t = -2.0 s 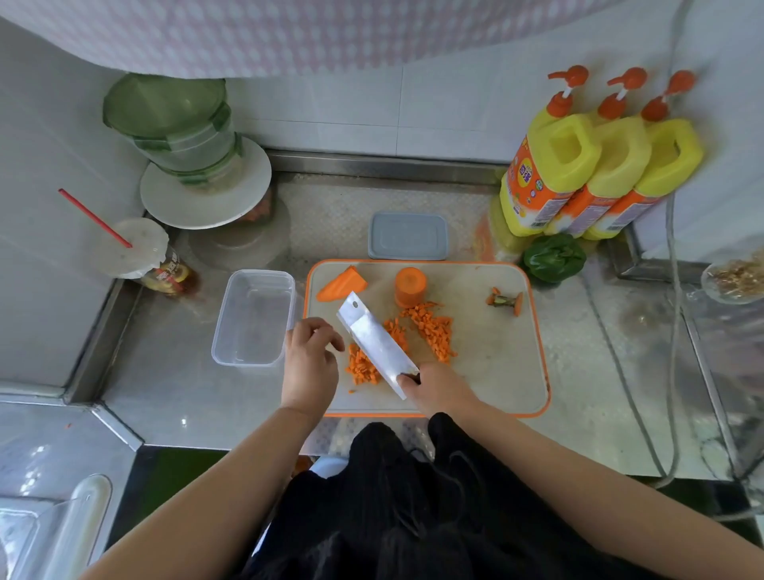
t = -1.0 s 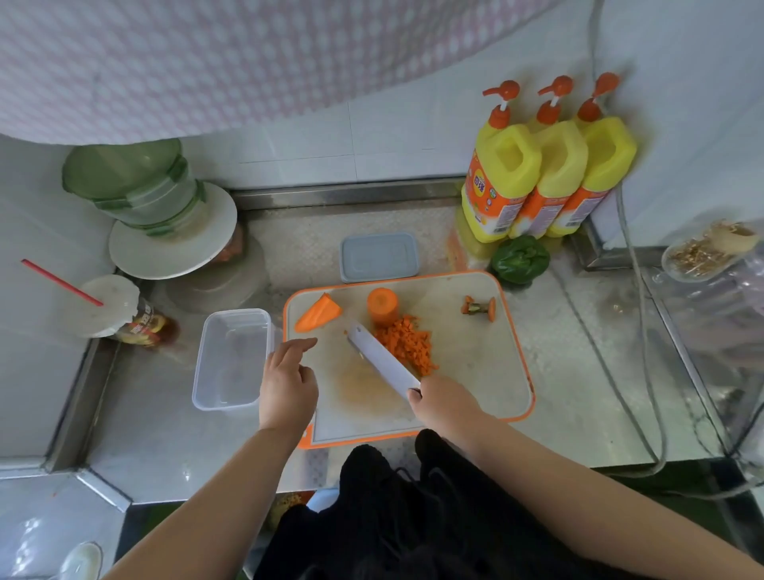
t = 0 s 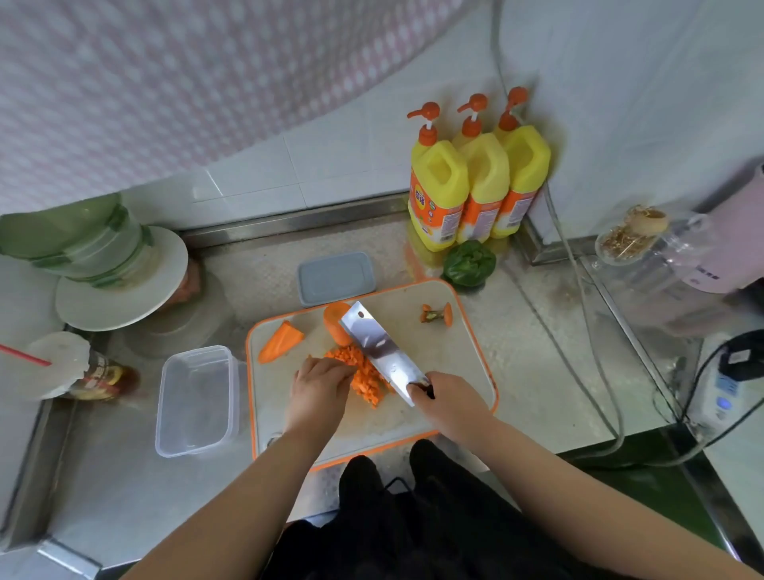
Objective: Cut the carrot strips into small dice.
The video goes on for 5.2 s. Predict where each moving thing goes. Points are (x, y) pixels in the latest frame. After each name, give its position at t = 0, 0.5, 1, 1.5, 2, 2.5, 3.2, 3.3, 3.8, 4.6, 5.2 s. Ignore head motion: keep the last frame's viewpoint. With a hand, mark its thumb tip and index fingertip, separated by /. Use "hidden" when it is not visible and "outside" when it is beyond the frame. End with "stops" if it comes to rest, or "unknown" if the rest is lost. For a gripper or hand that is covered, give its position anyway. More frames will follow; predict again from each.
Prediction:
steel cleaver with black handle: (384, 353) (404, 341) (411, 340) (354, 395) (344, 372) (335, 380) (376, 356) (365, 364) (350, 371) (366, 373) (382, 378)
tapered sliced carrot piece: (282, 342) (282, 342) (282, 342) (282, 342) (282, 342) (283, 334) (294, 340) (293, 342) (286, 356) (297, 368) (315, 379)
pile of diced carrot: (361, 371) (368, 365) (368, 365) (364, 359) (369, 357) (367, 356) (390, 345) stops
left hand: (347, 377)/(353, 374) (342, 382)/(360, 364) (350, 338)/(351, 300) (337, 318)/(344, 287) (275, 306)/(271, 294) (293, 346)/(271, 317) (298, 344)/(291, 333) (298, 347)/(288, 337) (296, 359)/(284, 353) (307, 367)/(296, 355) (319, 383)/(314, 362)
right hand: (409, 382)/(426, 401) (428, 377)/(446, 395) (428, 370)/(448, 394) (390, 405)/(411, 413) (369, 395)/(385, 412) (360, 401)/(377, 419) (389, 381)/(397, 408) (379, 387)/(390, 412) (367, 398)/(378, 420) (385, 394)/(395, 417) (413, 394)/(431, 405)

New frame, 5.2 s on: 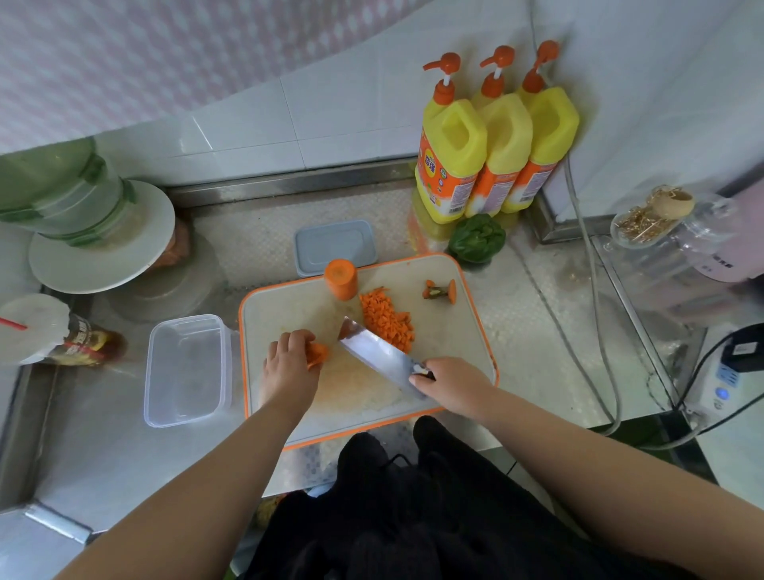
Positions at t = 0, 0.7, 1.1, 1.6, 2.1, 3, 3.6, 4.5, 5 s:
steel cleaver with black handle: (382, 355) (390, 355) (392, 350) (445, 350) (458, 333) (406, 347) (345, 347) (337, 362) (335, 360)
tapered sliced carrot piece: (312, 354) (315, 366) (318, 375) (318, 375) (318, 375) (318, 367) (322, 373) stops
left hand: (316, 358)/(311, 336) (337, 331)/(340, 322) (438, 363)/(442, 325) (413, 339)/(404, 304) (387, 311)/(394, 298) (332, 363)/(318, 336) (320, 379)/(321, 355) (327, 394)/(323, 380) (335, 411)/(318, 383)
right hand: (413, 373)/(431, 385) (416, 389)/(434, 367) (428, 390)/(448, 370) (465, 387)/(487, 377) (481, 379)/(502, 373) (421, 361)/(437, 348) (377, 364)/(395, 380) (373, 379)/(385, 393) (372, 376)/(385, 387)

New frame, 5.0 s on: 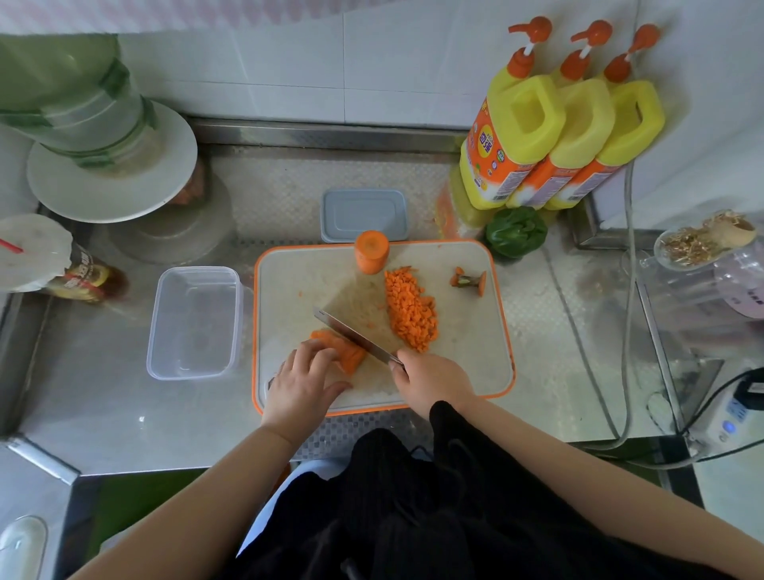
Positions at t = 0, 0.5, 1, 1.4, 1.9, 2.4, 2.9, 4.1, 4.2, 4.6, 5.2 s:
steel cleaver with black handle: (357, 338) (355, 338) (355, 336) (348, 335) (342, 330) (342, 329) (343, 332) (340, 330) (340, 332) (334, 331) (344, 324)
left hand: (345, 388)/(332, 357) (349, 385)/(333, 350) (351, 357)/(350, 353) (352, 358)/(347, 353) (352, 356)/(346, 352) (348, 357)/(347, 353) (350, 352)/(345, 352) (342, 354)/(343, 355) stops
right hand: (393, 360)/(405, 373) (391, 359)/(403, 372) (386, 362)/(401, 376) (383, 357)/(396, 370) (389, 359)/(392, 367) (379, 360)/(391, 367) (379, 359)/(393, 370) (374, 360)/(388, 368) (376, 360)/(389, 369) (385, 363)/(384, 372) (371, 357)/(389, 371)

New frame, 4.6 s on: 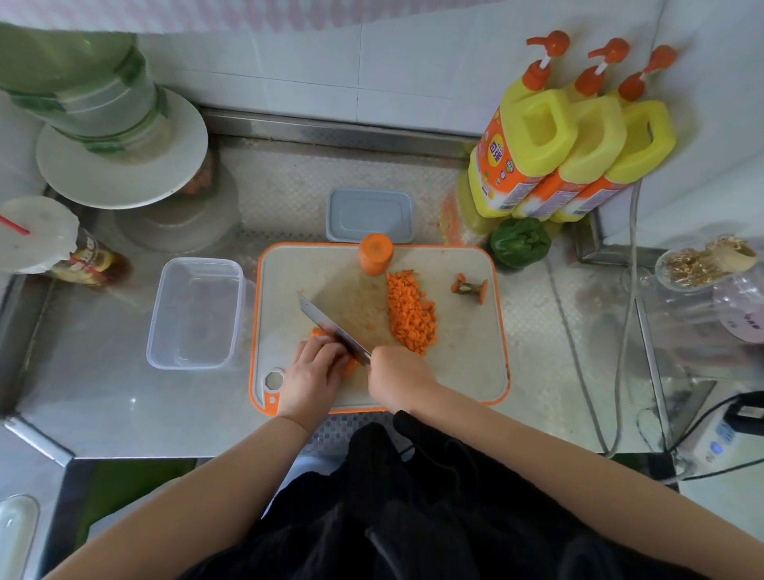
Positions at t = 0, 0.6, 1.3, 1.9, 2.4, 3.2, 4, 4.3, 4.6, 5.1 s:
right hand: (383, 366)/(381, 374) (369, 358)/(385, 373) (385, 374)/(379, 375) (364, 364)/(379, 378) (373, 368)/(381, 375) (365, 369)/(375, 375) (369, 370)/(376, 372) (371, 375)/(372, 375) (374, 382)/(371, 380) (362, 367)/(373, 377)

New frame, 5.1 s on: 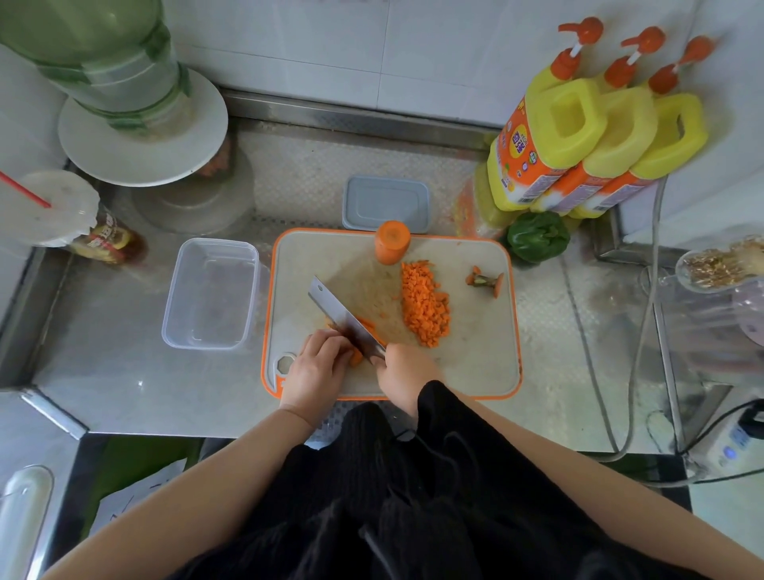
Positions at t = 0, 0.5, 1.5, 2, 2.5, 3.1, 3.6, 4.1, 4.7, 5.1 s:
steel cleaver with black handle: (346, 321) (344, 325) (342, 324) (344, 320) (348, 332) (343, 331) (344, 325) (348, 326) (334, 334) (331, 335)
tapered sliced carrot piece: (356, 340) (358, 340) (358, 338) (359, 338) (359, 338) (359, 337) (361, 337) (361, 342) (370, 345) (375, 343)
left hand: (349, 351)/(349, 350) (346, 351)/(345, 350) (348, 354)/(350, 352) (346, 359)/(350, 357) (343, 360)/(347, 355) (344, 357)/(346, 356) (345, 359)/(348, 356) (332, 348)/(334, 334) (358, 345)/(348, 345) (385, 337)/(358, 345)
right hand: (375, 355)/(385, 365) (379, 362)/(385, 363) (380, 365)/(384, 365) (370, 357)/(382, 365) (379, 367)/(388, 374) (379, 376)/(381, 377) (371, 364)/(383, 375) (381, 362)/(389, 354) (375, 379)/(386, 355) (379, 376)/(386, 356)

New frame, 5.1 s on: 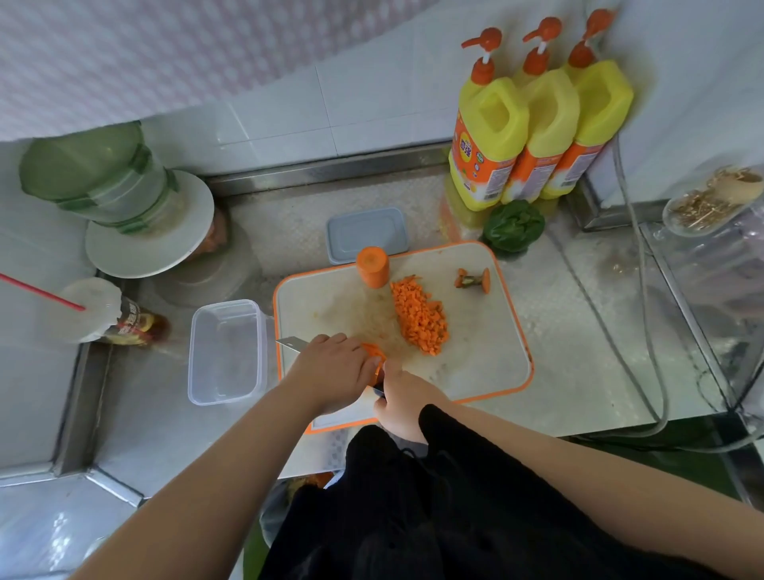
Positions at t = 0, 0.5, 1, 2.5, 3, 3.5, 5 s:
steel cleaver with black handle: (331, 362) (346, 355) (392, 311) (387, 324) (365, 339) (368, 327) (377, 328)
left hand: (376, 352)/(360, 367) (374, 322)/(367, 331) (349, 409)/(366, 331) (378, 379)/(355, 338) (372, 381)/(344, 344) (371, 375)/(342, 349) (372, 377)/(340, 335)
right hand: (382, 391)/(387, 372) (393, 385)/(398, 371) (414, 346)/(429, 345) (410, 356)/(427, 362) (393, 367)/(407, 379) (393, 359)/(405, 369) (401, 358)/(414, 368)

